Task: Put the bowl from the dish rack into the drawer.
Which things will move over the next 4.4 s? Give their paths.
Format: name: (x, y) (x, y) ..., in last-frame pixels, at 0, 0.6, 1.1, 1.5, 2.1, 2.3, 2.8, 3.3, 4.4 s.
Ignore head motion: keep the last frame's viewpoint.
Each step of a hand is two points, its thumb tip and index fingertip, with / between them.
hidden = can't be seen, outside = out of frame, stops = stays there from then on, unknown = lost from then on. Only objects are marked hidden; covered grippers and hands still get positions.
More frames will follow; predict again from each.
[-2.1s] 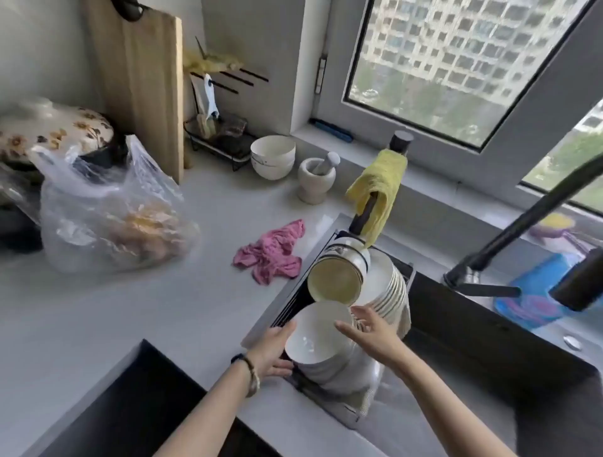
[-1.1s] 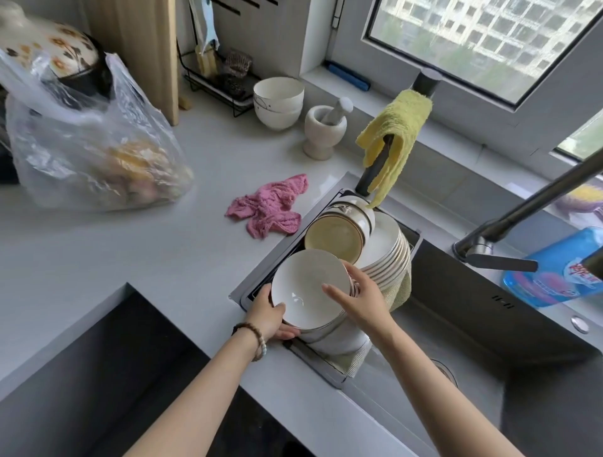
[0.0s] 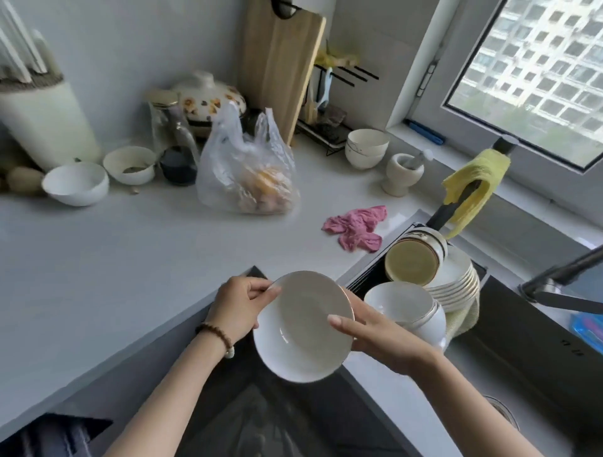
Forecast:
white bowl: (303, 326) outside hidden hidden outside outside outside outside hidden
white bowl: (399, 305) (399, 305) (399, 305) outside outside outside hidden hidden hidden
right hand: (326, 319)/(317, 286) outside unknown

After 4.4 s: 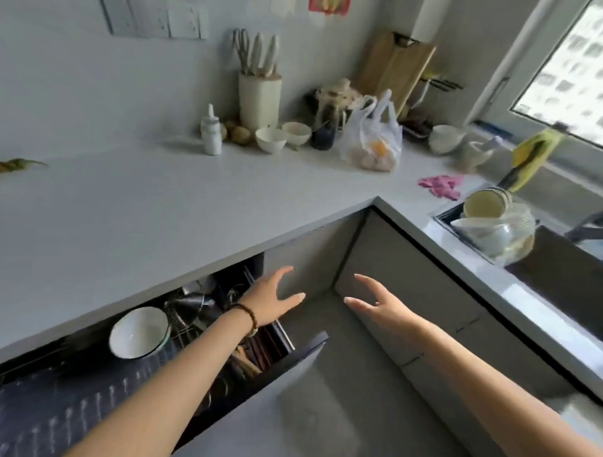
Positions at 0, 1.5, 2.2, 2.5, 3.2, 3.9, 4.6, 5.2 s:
white bowl: hidden hidden (484, 222) (486, 221) (487, 189) (325, 197) (35, 413) outside
white bowl: hidden hidden (490, 232) (493, 230) (506, 189) (363, 208) (81, 435) (19, 449)
left hand: (305, 295)/(293, 267) (486, 238)/(472, 214) (489, 230)/(467, 209) (494, 225)/(472, 211) (508, 182)/(484, 167) (326, 193)/(313, 178) outside outside
right hand: (345, 299)/(353, 275) (497, 230)/(494, 221) (498, 238)/(499, 224) (503, 228)/(498, 222) (515, 186)/(509, 179) (371, 180)/(348, 178) (77, 374)/(74, 375) (26, 401)/(24, 395)

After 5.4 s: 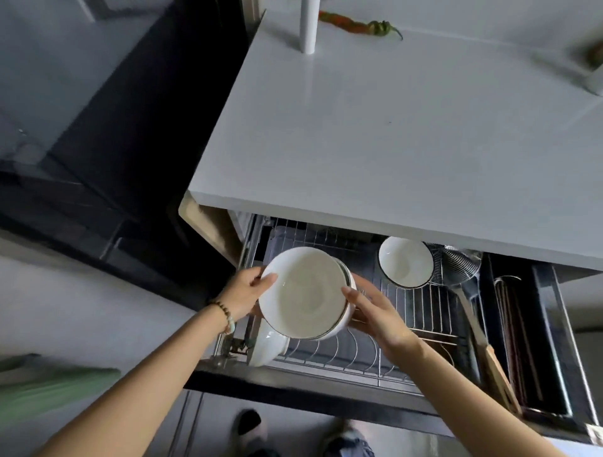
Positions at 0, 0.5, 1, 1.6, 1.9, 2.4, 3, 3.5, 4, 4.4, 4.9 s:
white bowl: (302, 292) (297, 276) (288, 276) (280, 270) (280, 269) (282, 269) (339, 291) (336, 333) (320, 338) (310, 340) (312, 342)
white bowl: (334, 320) (321, 312) (312, 334) (295, 337) (290, 339) stops
left hand: (275, 274)/(276, 281) (269, 266)/(272, 265) (261, 272)/(264, 269) (253, 267)/(256, 265) (253, 267)/(253, 262) (256, 267)/(257, 267) (312, 296)/(309, 282) (298, 342)/(295, 303) (292, 341)/(292, 301) (289, 339)/(291, 300) (297, 336)/(293, 301)
right hand: (340, 288)/(335, 274) (336, 296)/(335, 282) (312, 318)/(324, 302) (285, 320)/(300, 307) (279, 321)/(295, 310) (287, 319)/(304, 289) (361, 291)/(350, 287) (337, 323)/(345, 307) (312, 323)/(327, 312) (295, 324)/(315, 316) (306, 323)/(325, 312)

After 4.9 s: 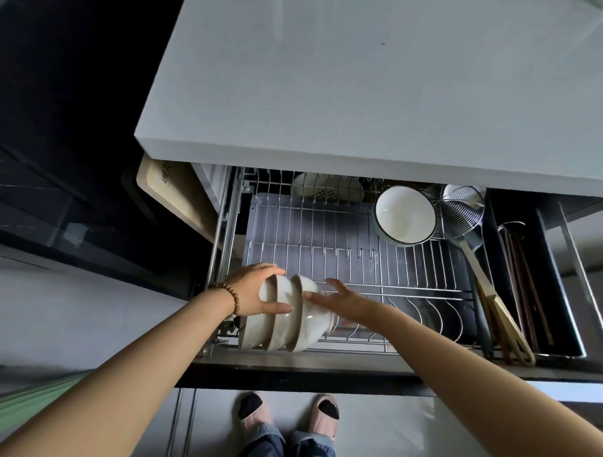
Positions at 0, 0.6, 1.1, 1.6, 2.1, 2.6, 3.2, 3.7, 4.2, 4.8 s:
white bowl: hidden hidden outside outside outside outside outside outside (577, 376) (401, 266)
left hand: (295, 308)/(286, 270) outside outside outside outside outside outside outside (538, 399)/(480, 339) (348, 275)/(313, 248)
right hand: (304, 292)/(323, 279) outside outside outside outside outside outside outside outside/(538, 305) (414, 269)/(409, 246)

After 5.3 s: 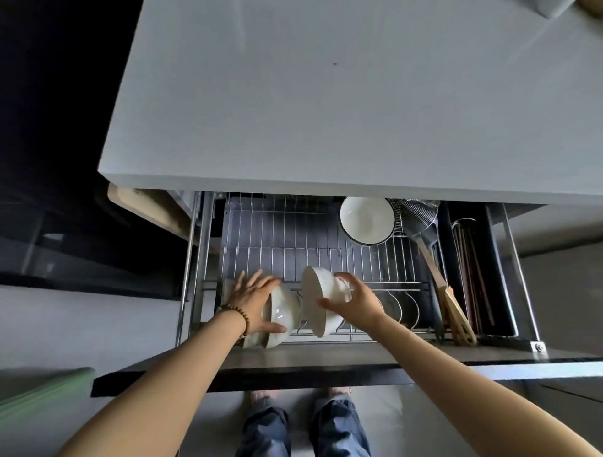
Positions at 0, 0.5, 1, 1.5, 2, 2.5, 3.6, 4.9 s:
white bowl: (324, 301) (304, 312) stops
left hand: (289, 327)/(282, 274) (283, 329)/(279, 274) (284, 329)/(280, 274) (309, 295)/(299, 261) outside outside outside outside
right hand: (318, 301)/(332, 274) (289, 309)/(307, 285) (286, 308)/(305, 292) (344, 297)/(357, 278) outside outside outside outside

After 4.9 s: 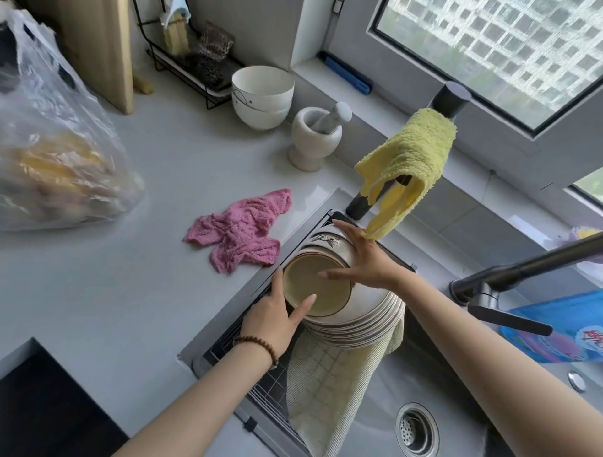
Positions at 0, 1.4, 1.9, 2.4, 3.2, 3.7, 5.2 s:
stack of small yellow-lined bowls: (320, 274) (303, 263) (222, 314) outside hidden hidden outside
left hand: (311, 291)/(277, 258) (286, 261)/(286, 254) (137, 327)/(200, 286) unknown
right hand: (320, 274)/(332, 220) (319, 245)/(323, 229) (228, 318)/(244, 289) unknown

